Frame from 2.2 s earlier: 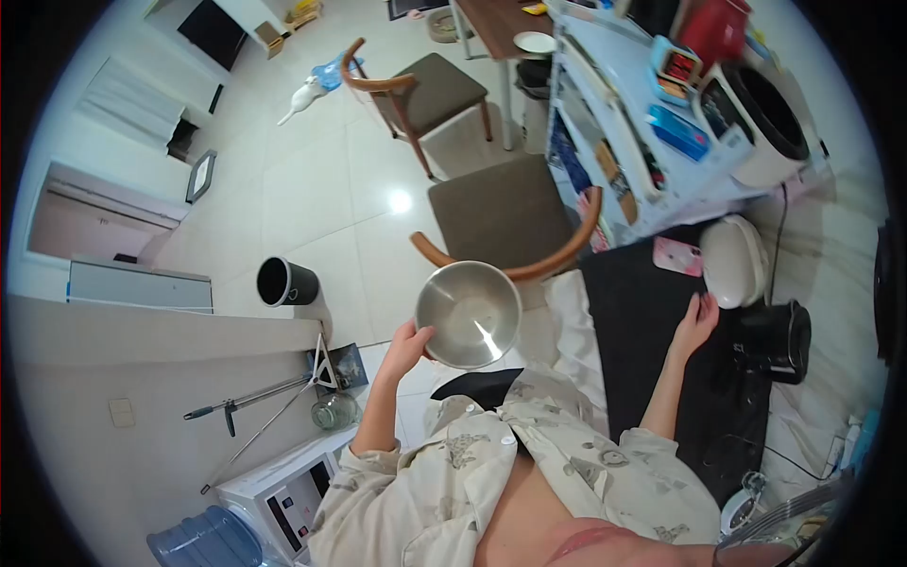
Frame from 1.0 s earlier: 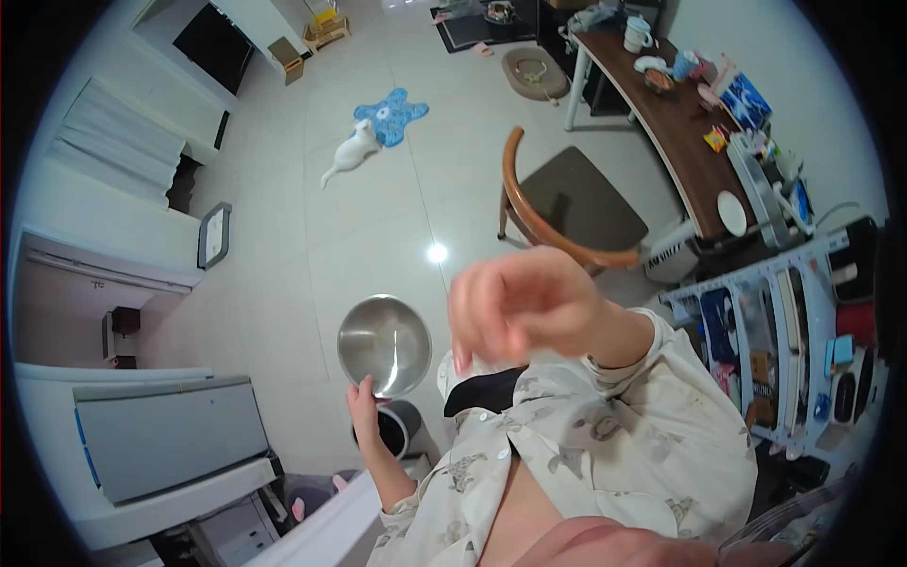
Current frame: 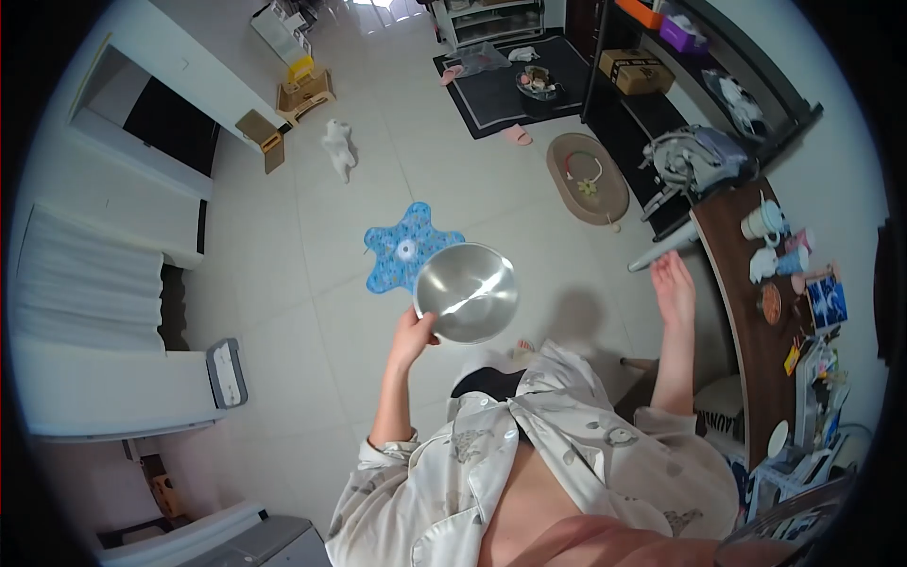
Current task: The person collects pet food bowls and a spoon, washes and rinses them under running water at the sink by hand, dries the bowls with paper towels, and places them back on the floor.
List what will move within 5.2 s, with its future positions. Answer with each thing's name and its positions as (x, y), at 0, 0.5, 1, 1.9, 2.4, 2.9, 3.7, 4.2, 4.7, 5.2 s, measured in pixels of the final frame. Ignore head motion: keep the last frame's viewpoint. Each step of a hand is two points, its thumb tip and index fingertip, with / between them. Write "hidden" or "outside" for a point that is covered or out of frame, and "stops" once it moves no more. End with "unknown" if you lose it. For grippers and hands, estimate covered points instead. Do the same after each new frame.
large steel mixing bowl: (466, 292) (376, 94) (392, 17) outside outside outside outside outside (313, 4) (311, 7)
left hand: (431, 311)/(435, 308) (361, 104)/(363, 111) (378, 19)/(380, 24) outside outside outside outside outside (313, 2)/(313, 4) (311, 5)/(311, 7)
right hand: (674, 257)/(667, 255) (530, 45)/(528, 48) (530, 30)/(532, 32) (415, 1)/(415, 2) outside outside outside outside (306, 19)/(307, 19) (299, 28)/(299, 28)

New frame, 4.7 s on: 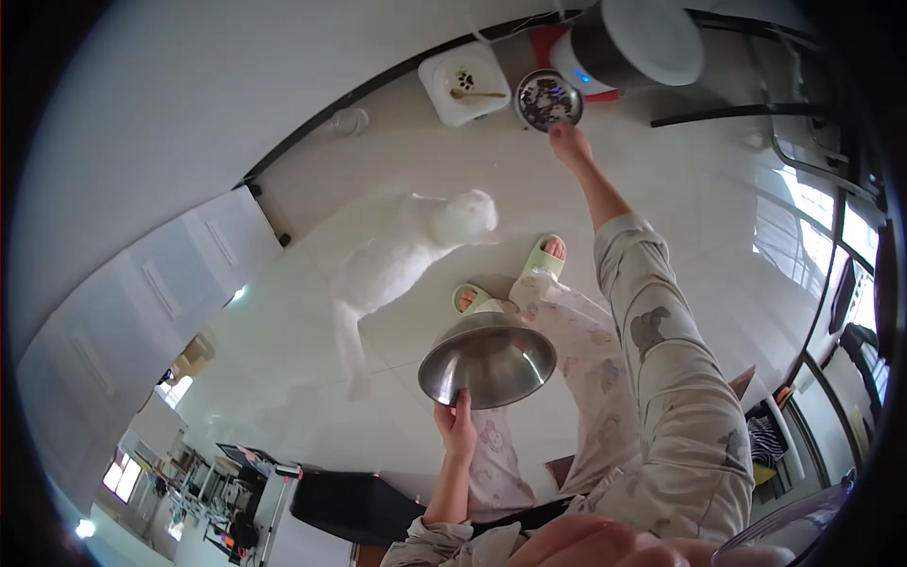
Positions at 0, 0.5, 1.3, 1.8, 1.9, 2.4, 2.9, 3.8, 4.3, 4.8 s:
large steel mixing bowl: (486, 361) (456, 339) (480, 339) (484, 334) (485, 335) (479, 339) (479, 338) outside outside outside
white paw-print pet bowl: (463, 79) (468, 78) (542, 115) (559, 111) (560, 110) (565, 109) (560, 121) (466, 406) (332, 531) outside
steel pet food bowl: (547, 101) (547, 101) (547, 101) (542, 95) (540, 96) (543, 96) (541, 105) (429, 351) (335, 439) (252, 486)
gold spoon: (476, 95) (464, 95) (537, 131) (554, 121) (553, 121) (553, 121) (545, 134) outside outside hidden
left hand: (462, 394)/(453, 379) (435, 366)/(427, 355) (455, 366)/(446, 352) (459, 361)/(450, 345) (458, 363)/(449, 347) (449, 367)/(439, 354) (450, 363)/(446, 351) outside outside outside
right hand: (552, 132)/(551, 132) (489, 71)/(501, 64) (558, 125)/(562, 124) (578, 117)/(588, 118) (577, 119)/(586, 120) (570, 123)/(577, 125) (564, 136)/(572, 129) (506, 490)/(499, 425) outside unknown

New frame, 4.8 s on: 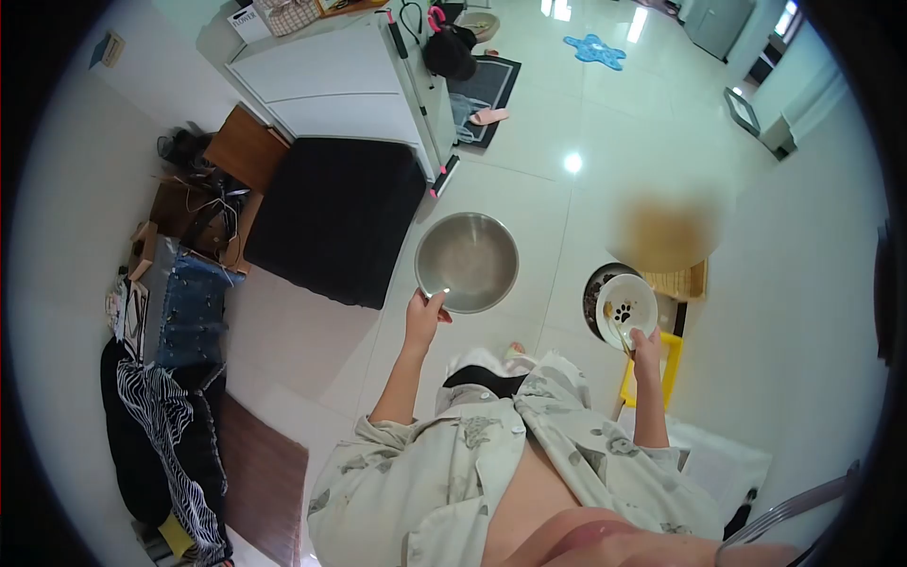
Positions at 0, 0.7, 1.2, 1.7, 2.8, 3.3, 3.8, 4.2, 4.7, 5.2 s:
large steel mixing bowl: (466, 262) (304, 265) (287, 335) hidden hidden hidden hidden hidden hidden hidden
white paw-print pet bowl: (626, 312) (628, 284) (614, 267) (677, 250) outside hidden hidden hidden hidden hidden
steel pet food bowl: (607, 292) (610, 261) (600, 247) (651, 225) outside hidden hidden hidden hidden hidden
gold spoon: (616, 326) (620, 301) (643, 285) (668, 268) outside hidden hidden hidden hidden hidden
left hand: (444, 297)/(444, 295) (318, 290)/(324, 283) (301, 343)/(305, 332) (391, 369)/(395, 364) outside outside unknown
right hand: (632, 336)/(638, 322) (635, 306)/(644, 288) (621, 303)/(627, 286) (691, 275)/(694, 256) outside unknown

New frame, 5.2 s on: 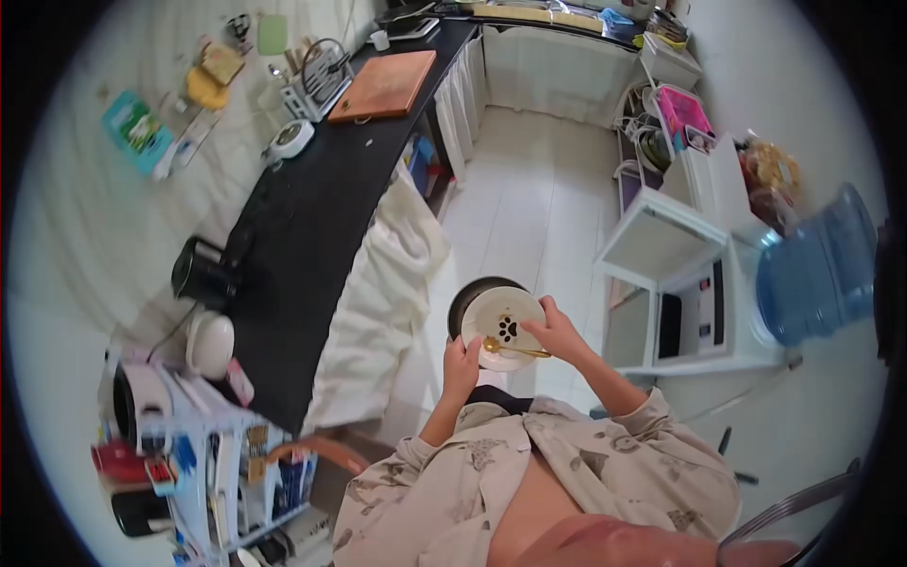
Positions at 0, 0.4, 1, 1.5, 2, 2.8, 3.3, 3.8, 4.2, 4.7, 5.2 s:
white paw-print pet bowl: (505, 329) (508, 88) (507, 4) outside outside outside stops
steel pet food bowl: (473, 303) (491, 96) (497, 15) outside outside (526, 1) (523, 3) outside stops
gold spoon: (516, 350) (512, 122) (511, 22) outside outside (518, 3) stops
clear plastic bag of scraps: hidden (558, 10) (558, 10) (558, 10) (558, 10) (559, 14) outside (615, 5) (615, 14) stops
left hand: (480, 345)/(482, 341) (490, 111)/(493, 117) (498, 20)/(499, 24) outside outside outside/(511, 1) stops
right hand: (531, 332)/(541, 320) (526, 103)/(533, 112) (520, 17)/(522, 18) outside outside (570, 13)/(570, 13) outside (627, 3)/(628, 2) (617, 11)/(622, 13) outside outside

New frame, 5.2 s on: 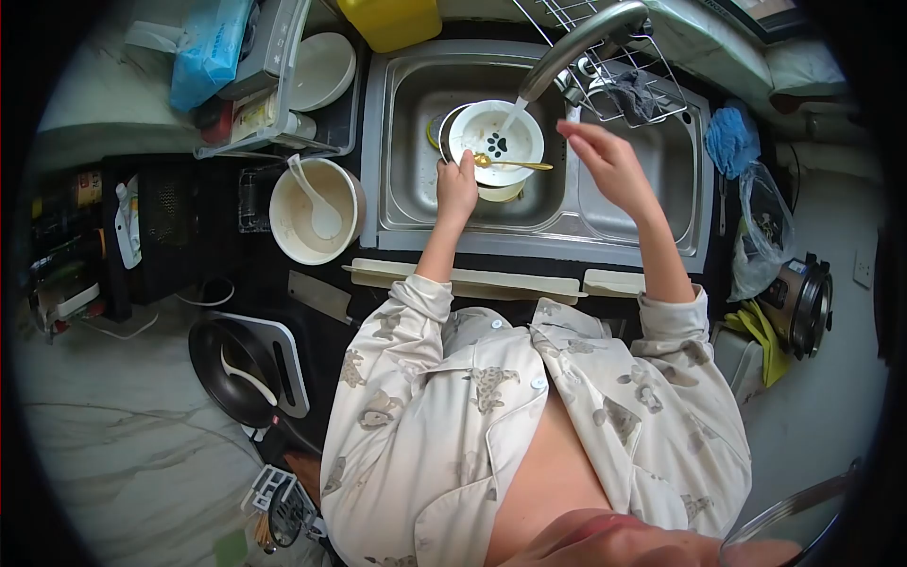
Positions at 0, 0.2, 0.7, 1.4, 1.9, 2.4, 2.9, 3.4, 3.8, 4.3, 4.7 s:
white paw-print pet bowl: (496, 143) (502, 151) (606, 190) (671, 205) (646, 189) (612, 201) (643, 205) stops
steel pet food bowl: (446, 136) (458, 133) (541, 151) (592, 169) (576, 184) (575, 187) (552, 192) (570, 220) (633, 224) (659, 211) (652, 206)
gold spoon: (512, 163) (520, 166) (585, 197) (629, 200) (628, 194) (602, 205) (610, 210) stops
curved steel faucet: (572, 44) (573, 46) (690, 94) (687, 125) stops
left hand: (467, 152)/(469, 160) (476, 153)/(478, 161) (555, 177)/(548, 184) (605, 190)/(595, 202) (560, 181)/(559, 199) (557, 188)/(556, 197) (531, 197)/(532, 206) (550, 222)/(549, 233) (621, 221)/(618, 229) (642, 209)/(645, 210) (630, 207)/(635, 208)
right hand: (576, 134)/(576, 112) (538, 81)/(530, 70) (660, 151)/(655, 164) (655, 193)/(655, 195) (644, 193)/(641, 191) (614, 202)/(617, 197) (625, 190)/(629, 174) (620, 207)/(608, 199) (666, 221)/(656, 211) (685, 196)/(672, 197) (685, 198)/(675, 197)

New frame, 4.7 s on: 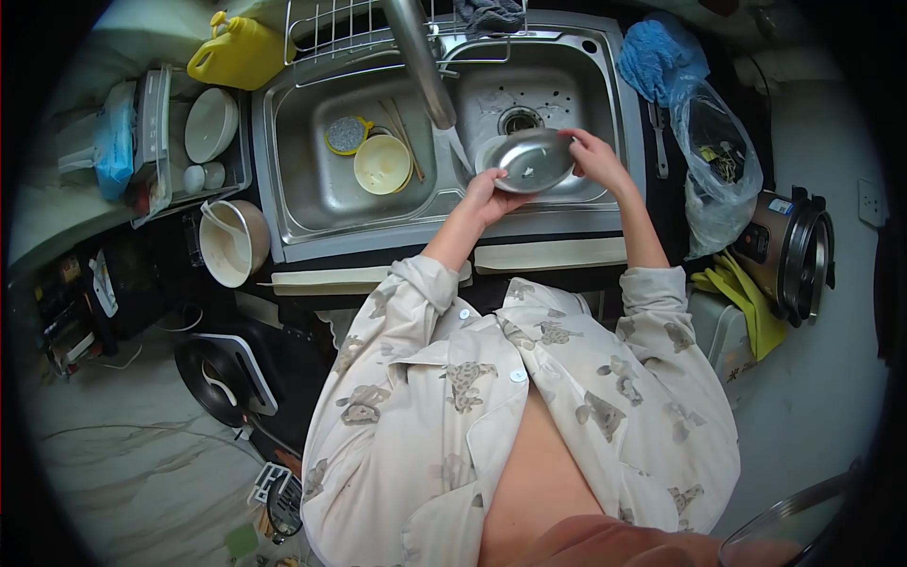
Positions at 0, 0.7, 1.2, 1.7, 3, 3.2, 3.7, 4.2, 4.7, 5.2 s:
steel pet food bowl: (531, 160) (454, 147) (458, 148) (453, 154) (458, 154) (456, 148) (452, 147) (464, 151) (444, 155) (449, 158)
left hand: (503, 169)/(517, 168) (412, 154)/(428, 149) (414, 151)/(431, 145) (406, 158)/(422, 153) (412, 155)/(428, 146) (407, 153)/(427, 147) (400, 152)/(420, 147) (410, 151)/(433, 148) (393, 153)/(413, 149) (402, 160)/(422, 156)
right hand: (570, 141)/(562, 142) (461, 195)/(451, 163) (461, 201)/(456, 164) (463, 194)/(450, 177) (441, 172)/(432, 143) (445, 196)/(426, 175) (461, 209)/(453, 178) (445, 212)/(429, 169) (478, 198)/(464, 186) (487, 183)/(487, 170)

